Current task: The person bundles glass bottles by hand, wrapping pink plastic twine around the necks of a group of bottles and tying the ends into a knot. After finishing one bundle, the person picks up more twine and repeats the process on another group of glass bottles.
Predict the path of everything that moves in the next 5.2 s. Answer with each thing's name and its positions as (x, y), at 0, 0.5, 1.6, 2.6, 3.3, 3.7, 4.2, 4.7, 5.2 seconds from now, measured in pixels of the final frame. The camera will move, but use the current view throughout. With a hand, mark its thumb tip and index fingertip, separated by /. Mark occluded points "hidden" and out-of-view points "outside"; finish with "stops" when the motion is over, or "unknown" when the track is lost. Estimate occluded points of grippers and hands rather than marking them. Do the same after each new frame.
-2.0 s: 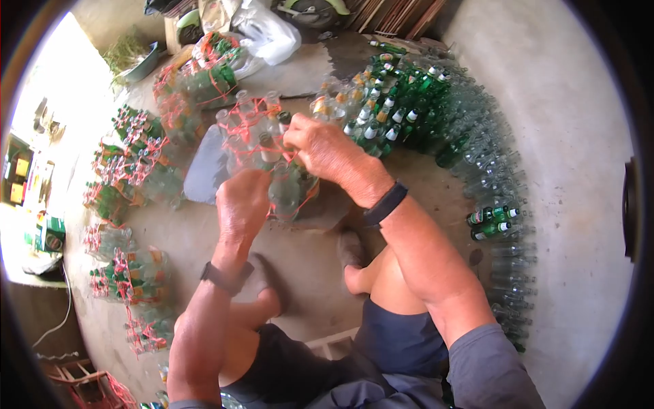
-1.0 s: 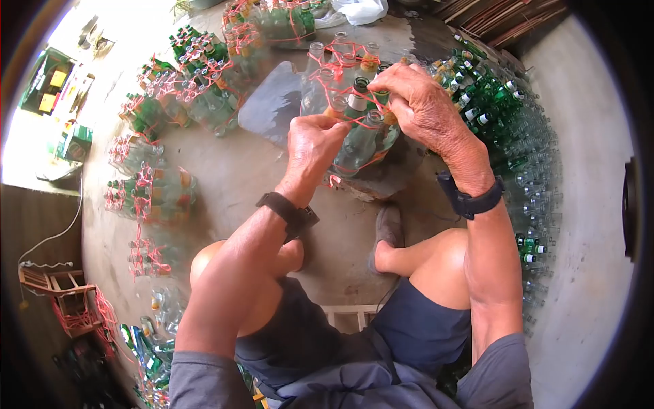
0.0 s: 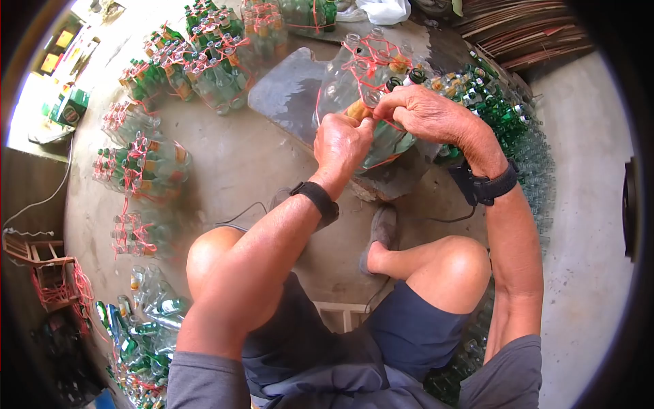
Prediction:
pink plastic twine: (373, 116) (378, 112) (389, 114) (394, 107) (396, 107) (398, 100) (401, 94) (402, 88) (399, 85)
left hand: (371, 120)/(362, 132) (380, 113)/(362, 136) (376, 122)/(373, 119) (380, 118)/(382, 125) (381, 120)/(379, 130) (386, 115)/(372, 129) (398, 107)/(381, 107) (392, 101)/(380, 108) (389, 99)/(379, 106)
right hand: (397, 117)/(382, 118) (393, 112)/(388, 109) (403, 106)/(405, 98) (407, 92)/(410, 84) (412, 93)/(417, 84) (411, 84)/(412, 78) (413, 86)/(406, 77) (413, 81)/(405, 76) (410, 77)/(403, 72)

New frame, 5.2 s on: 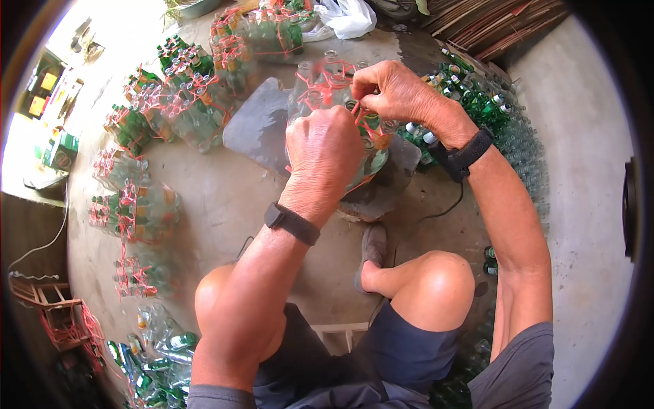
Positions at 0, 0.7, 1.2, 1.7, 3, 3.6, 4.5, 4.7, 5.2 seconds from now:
pink plastic twine: (357, 108) (348, 103) (340, 98) (327, 93) (352, 109) (348, 127) (338, 97) (337, 93) (338, 89)
left hand: (347, 126)/(338, 135) (345, 120)/(332, 130) (342, 121)/(330, 128) (343, 119)/(330, 124) (340, 122)/(333, 126) (333, 142)/(325, 140) (351, 143)/(342, 138) (355, 142)/(346, 135) (359, 134)/(351, 128)
right hand: (367, 97)/(360, 92) (362, 96)/(348, 96) (356, 98)/(346, 95) (351, 97)/(337, 99) (360, 113)/(361, 103) (359, 115)/(362, 98) (361, 133)/(353, 116) (368, 129)/(357, 113) (361, 132)/(353, 120)

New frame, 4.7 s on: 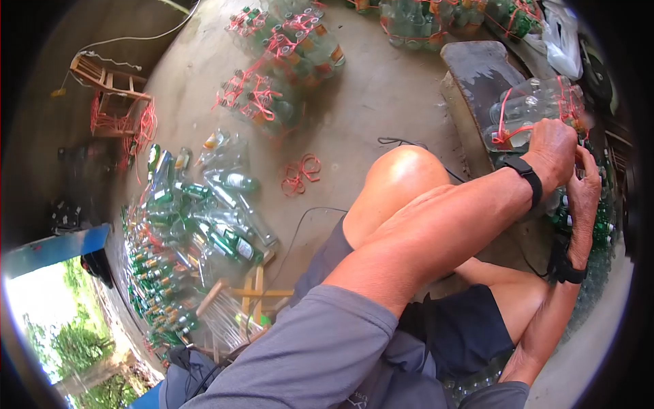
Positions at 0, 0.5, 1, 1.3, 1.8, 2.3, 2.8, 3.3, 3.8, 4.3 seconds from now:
pink plastic twine: (574, 121) (578, 121) (577, 125) (574, 132) (573, 128) (574, 136) (574, 133) (565, 141) (565, 137) (572, 140)
left hand: (564, 161)/(561, 151) (567, 160)/(565, 149) (568, 147)/(560, 143) (564, 145)/(557, 142) (563, 141)/(556, 139) (561, 141)/(553, 139) (560, 136)/(553, 135) (461, 37)/(448, 39) (296, 181)/(297, 178) (317, 182)/(318, 173)
right hand: (570, 161)/(572, 144) (567, 159)/(571, 147) (566, 159)/(570, 151) (564, 154)/(568, 148) (565, 149)/(568, 149) (567, 151)/(568, 149) (566, 149)/(568, 149) (563, 144)/(568, 150) (565, 144)/(569, 147) (570, 153)/(572, 156)

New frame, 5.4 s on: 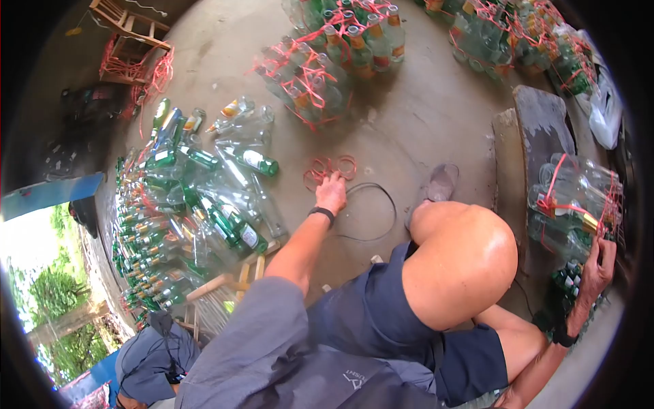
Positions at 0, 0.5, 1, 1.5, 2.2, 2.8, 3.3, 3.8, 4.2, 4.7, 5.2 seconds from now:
pink plastic twine: (600, 229) (602, 227) (597, 232) (600, 235) (601, 234) (601, 231) (598, 232) (597, 236) (579, 249) stops
long curly pink plastic twine: (330, 171) (340, 166) (371, 169) (347, 167) (343, 168) (355, 174) (497, 233) (607, 313) hidden hidden hidden
left hand: (341, 191)/(342, 182) (342, 178)/(345, 175) (343, 176)/(347, 170) (346, 182)/(348, 178) (344, 182)/(346, 177) (341, 175)/(343, 168) (356, 152)/(364, 146) (467, 158)/(479, 154) (542, 197)/(548, 200) (593, 271)/(598, 274) (582, 298)/(590, 299)
right hand: (597, 240)/(597, 244) (597, 237)/(597, 241) (596, 242)/(599, 244) (597, 243)/(598, 244) (596, 242)/(598, 244) (596, 240)/(597, 242) (598, 241)/(600, 245) (596, 250)/(598, 252) (583, 257)/(586, 261) stops

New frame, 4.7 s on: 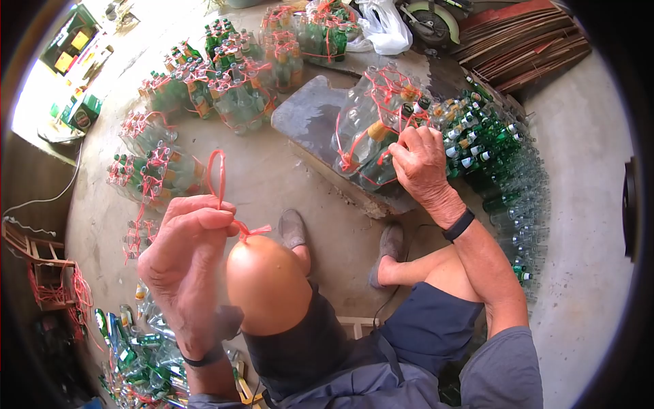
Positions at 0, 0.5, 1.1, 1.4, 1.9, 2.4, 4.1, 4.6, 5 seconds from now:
pink plastic twine: (385, 153) (387, 152) (401, 127) stops
long curly pink plastic twine: (225, 210) (259, 204) (298, 212) (338, 217) (388, 193) (436, 148) (428, 116) (465, 179) (480, 213)
left hand: (218, 223)/(228, 216) (256, 233)/(263, 225) (283, 234)/(299, 220) (317, 244)/(329, 233) (297, 218)/(305, 203) (265, 188)/(255, 195) (300, 147)/(302, 152) unknown
right hand: (395, 154)/(400, 157) (399, 153)/(403, 153) (388, 182)/(388, 162) (356, 214)/(345, 169) (469, 168)/(455, 175) (567, 151)/(558, 146) unknown

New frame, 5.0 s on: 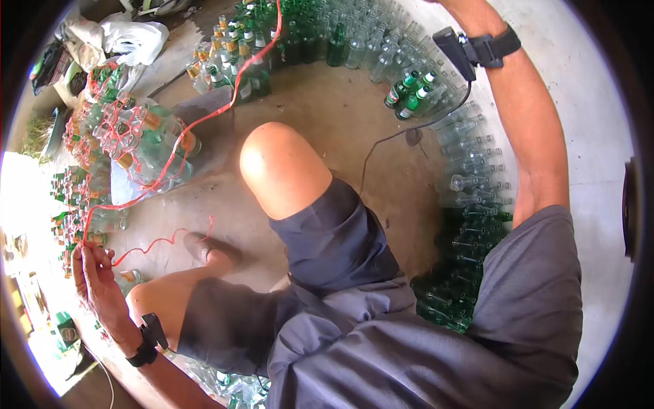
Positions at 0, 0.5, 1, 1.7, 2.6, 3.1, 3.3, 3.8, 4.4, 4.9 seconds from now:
pink plastic twine: (123, 138) (123, 138) (123, 138) (123, 138) (125, 146) (128, 154) (124, 148) (121, 150) (120, 141) (119, 142)
long curly pink plastic twine: (140, 161) (204, 143) (156, 201) (163, 213) (100, 181) (105, 172) (107, 167) (113, 162) (116, 153) (117, 155)

